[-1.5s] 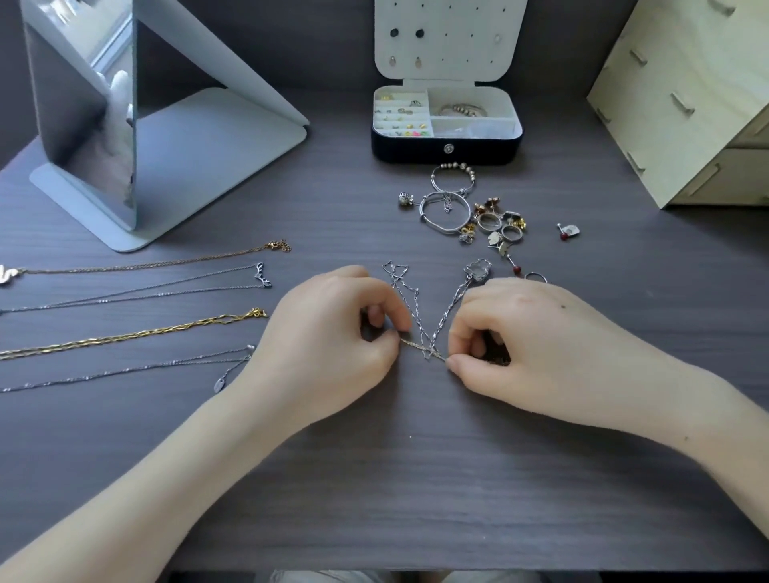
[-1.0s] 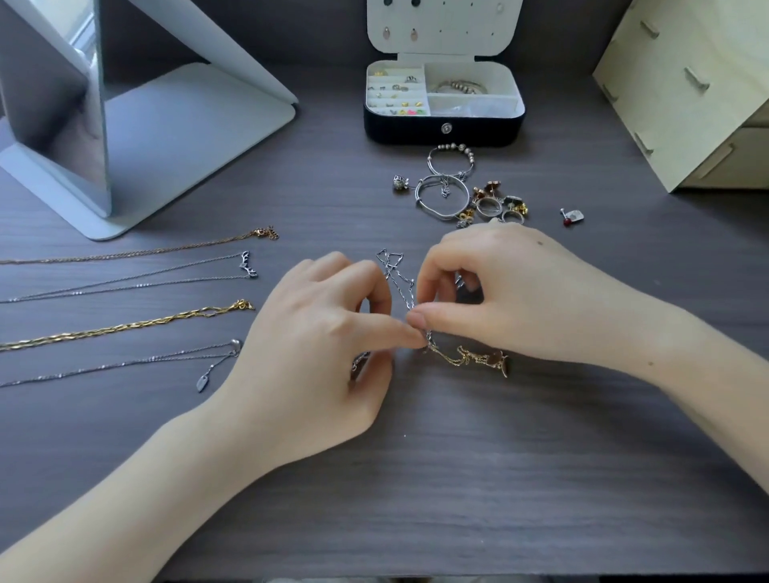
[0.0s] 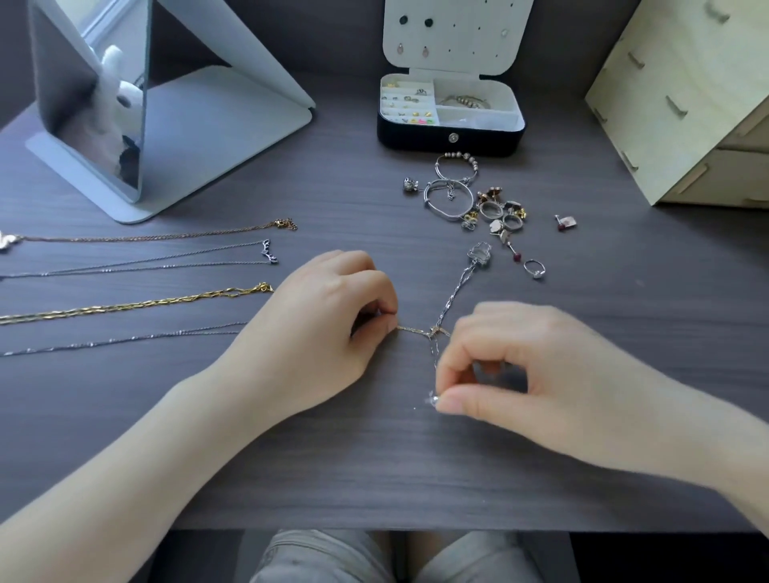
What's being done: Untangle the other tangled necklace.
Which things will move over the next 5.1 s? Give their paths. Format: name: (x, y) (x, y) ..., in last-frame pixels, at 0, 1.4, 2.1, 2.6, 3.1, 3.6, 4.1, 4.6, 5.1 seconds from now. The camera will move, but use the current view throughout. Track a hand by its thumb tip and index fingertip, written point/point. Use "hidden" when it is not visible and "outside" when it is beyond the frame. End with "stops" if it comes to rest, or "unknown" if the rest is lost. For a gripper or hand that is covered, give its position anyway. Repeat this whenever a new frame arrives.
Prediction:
gold necklace with butterfly pendant: (415, 331) (454, 332) (437, 324) (437, 319) (440, 315) (437, 316) (438, 328) (439, 328) (435, 309)
silver necklace with clear pendant: (442, 316) (441, 311) (434, 309) (416, 312) (406, 308) (430, 306) (439, 300) (435, 299) (442, 274)
left hand: (387, 314)/(383, 318) (430, 395)/(402, 406) (381, 282)/(371, 292) (353, 254)/(351, 265) (355, 256)/(346, 237) (415, 284)/(413, 282) (413, 299)/(421, 309) (404, 295)/(412, 308) (409, 282)/(408, 293)
right hand: (432, 402)/(444, 405) (466, 340)/(470, 331) (466, 325)/(471, 333) (476, 321)/(480, 327) (472, 309)/(486, 316) (474, 312)/(483, 320) (479, 296)/(468, 295) (471, 268)/(465, 282) (475, 257)/(480, 267)

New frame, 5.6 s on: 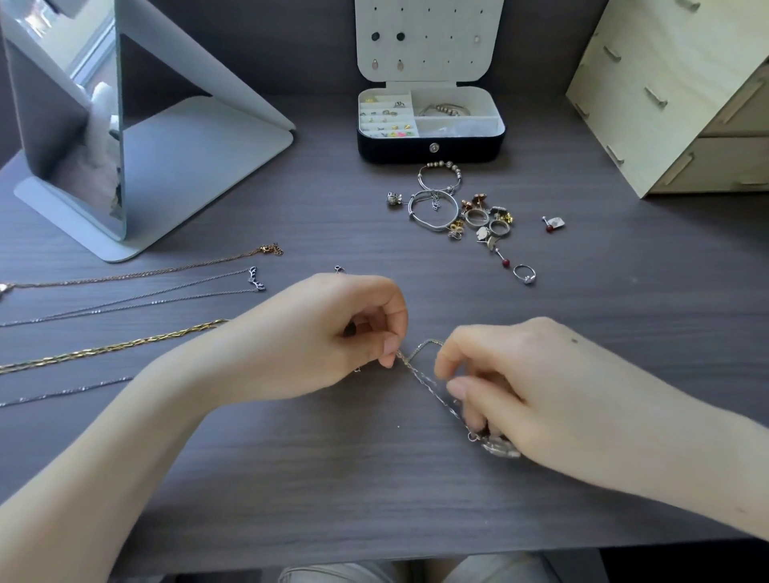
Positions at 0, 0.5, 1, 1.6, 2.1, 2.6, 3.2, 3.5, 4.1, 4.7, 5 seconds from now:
gold necklace with butterfly pendant: (424, 343) (427, 347) (439, 342) (403, 351) (394, 348) (408, 346) (413, 341) (417, 342) (417, 357) stops
left hand: (393, 339)/(397, 349) (396, 341)/(401, 343) (396, 343)/(407, 344) (396, 346)/(411, 344) (384, 336)/(393, 330) (373, 356)/(383, 358) (417, 355)/(414, 357) (416, 349)/(415, 356) (417, 360)/(411, 369) (413, 352)/(411, 363) (416, 344)/(414, 359)
right hand: (442, 370)/(435, 382) (452, 333)/(472, 338) (498, 303)/(498, 310) (405, 352)/(402, 355) (406, 340)/(413, 356) (415, 331)/(418, 349) (415, 323)/(418, 342) (430, 320)/(426, 330) (425, 344)/(430, 354) (426, 342)/(428, 353) (424, 345)/(431, 359)

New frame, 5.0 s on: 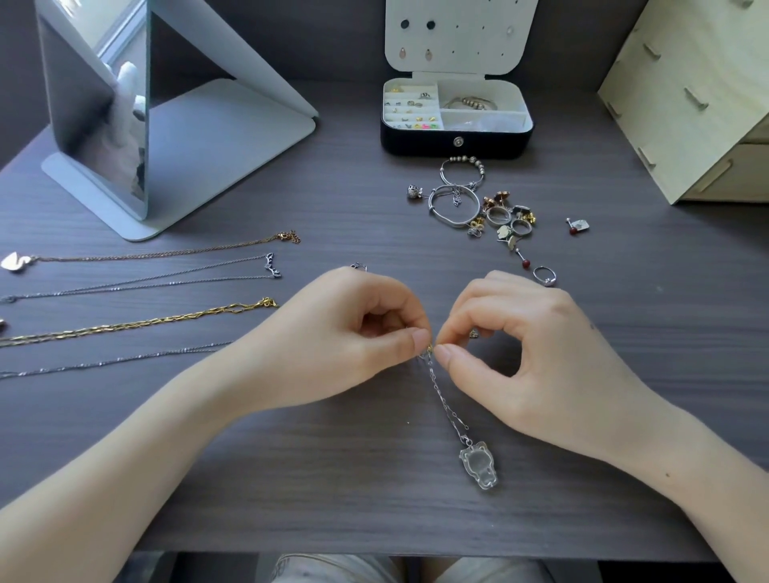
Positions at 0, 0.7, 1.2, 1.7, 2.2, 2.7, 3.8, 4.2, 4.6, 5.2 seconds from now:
gold necklace with butterfly pendant: (430, 349) (436, 336) (444, 337) (441, 342) (438, 333) (444, 340) (444, 349) (444, 353) (446, 344) (443, 351)
left hand: (431, 340)/(428, 355) (425, 326)/(419, 341) (442, 344)/(436, 354) (434, 340)/(432, 351) (440, 334)/(448, 333) (450, 347)/(438, 351) (439, 350)/(425, 354) (440, 354)/(430, 358) (433, 349)/(423, 352) (427, 352)/(418, 351)
right hand: (440, 342)/(445, 357) (449, 326)/(457, 342) (446, 326)/(454, 343) (457, 342)/(473, 355) (444, 326)/(444, 334) (448, 340)/(453, 356) (455, 342)/(457, 350) (457, 343)/(452, 317) (448, 319)/(426, 301) (452, 332)/(446, 352)

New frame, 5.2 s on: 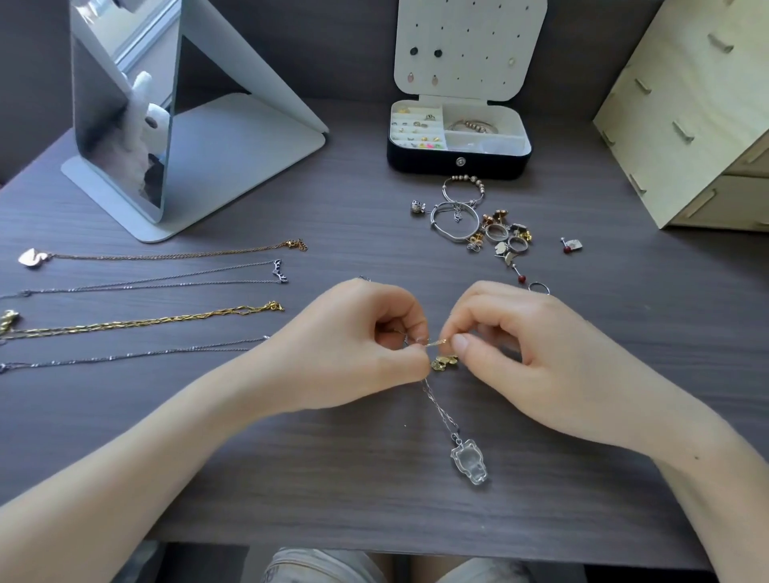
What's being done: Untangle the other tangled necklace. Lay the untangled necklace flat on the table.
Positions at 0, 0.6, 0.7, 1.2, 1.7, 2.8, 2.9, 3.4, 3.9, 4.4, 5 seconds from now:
gold necklace with butterfly pendant: (441, 357) (440, 341) (441, 340) (452, 330) (463, 293) (294, 338) (271, 346) (260, 348) (281, 375) (308, 385) (308, 385)
silver necklace with clear pendant: (433, 398) (434, 399) (428, 400) (422, 402) (448, 393) hidden hidden hidden hidden hidden (505, 263)
left hand: (426, 357)/(417, 356) (414, 359)/(409, 358) (412, 359)/(407, 358) (412, 356)/(412, 352) (403, 348)/(439, 342) (118, 375)/(132, 387) (72, 382)/(93, 389) (48, 378)/(58, 387) (107, 383)/(110, 396) (310, 305)/(308, 303) (482, 248)/(504, 290)
right hand: (450, 340)/(444, 358) (447, 327)/(473, 359) (459, 326)/(478, 360) (454, 312)/(508, 338) (532, 216)/(518, 274) (348, 363)/(351, 384) (323, 383)/(327, 399) (307, 410)/(309, 404) (331, 420)/(338, 429) (425, 447)/(465, 405) (500, 220)/(516, 242)

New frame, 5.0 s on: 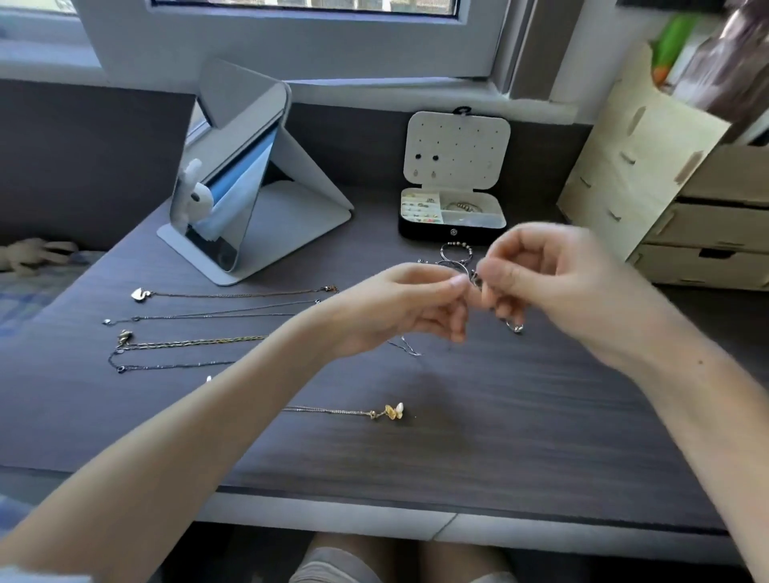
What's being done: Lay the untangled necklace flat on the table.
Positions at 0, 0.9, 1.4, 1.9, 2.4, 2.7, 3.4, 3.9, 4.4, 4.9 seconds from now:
gold necklace with butterfly pendant: (330, 411) (330, 411) (330, 411) (321, 415) (349, 402) (349, 402) (345, 404) (425, 371) (424, 379) (419, 380)
silver necklace with clear pendant: (463, 270) (268, 275) stops
left hand: (465, 284)/(481, 312) (178, 270)/(171, 279) (223, 290)/(219, 294) (387, 346)/(385, 358) (403, 343)/(417, 349) (423, 340)/(424, 350) (423, 339)/(427, 354) (415, 340)/(410, 343) (419, 345)/(419, 355) (418, 340)/(417, 354)
right hand: (473, 265)/(483, 277) (339, 268)/(339, 268) (347, 317)/(351, 321) (390, 385)/(392, 391) (415, 317)/(414, 323) (420, 319)/(419, 324) (422, 328)/(416, 333) (418, 337)/(420, 341) (420, 343)/(417, 348) (417, 348)/(415, 352)

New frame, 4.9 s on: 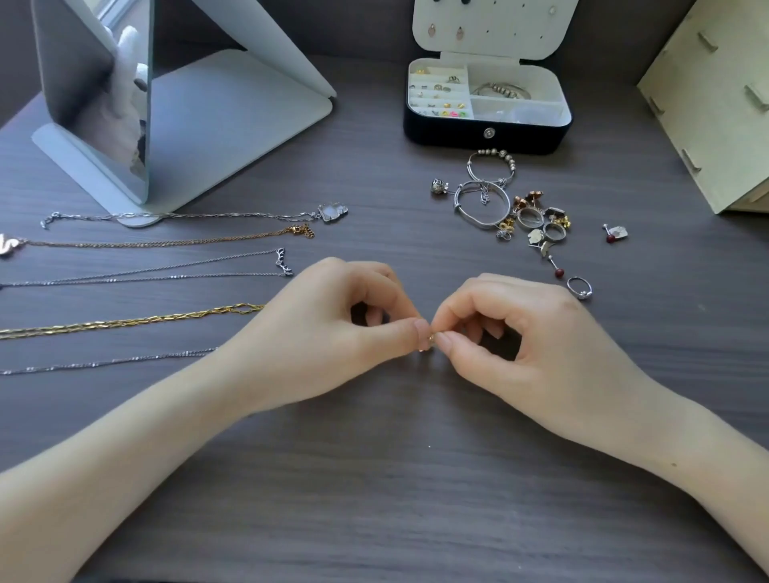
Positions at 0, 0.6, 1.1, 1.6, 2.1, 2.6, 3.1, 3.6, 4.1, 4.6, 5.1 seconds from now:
gold necklace with butterfly pendant: (429, 341) (430, 338) (434, 332) (434, 333) (442, 335) (441, 337) (443, 346) (435, 349) (442, 334) (443, 350) (431, 351)
left hand: (438, 333)/(434, 355) (438, 331)/(423, 353) (434, 326)/(421, 348) (423, 326)/(408, 347) (440, 320)/(434, 331) (433, 322)/(437, 338) (447, 334)/(440, 351) (456, 333)/(446, 347) (440, 333)/(430, 351) (457, 340)/(452, 342) (428, 342)/(426, 339)
right hand: (433, 337)/(430, 345) (444, 328)/(437, 338) (443, 323)/(439, 336) (454, 323)/(456, 338) (444, 324)/(447, 342) (452, 332)/(454, 352) (449, 331)/(456, 346) (448, 328)/(440, 347) (453, 327)/(455, 353) (447, 332)/(454, 357) (451, 356)/(457, 360)

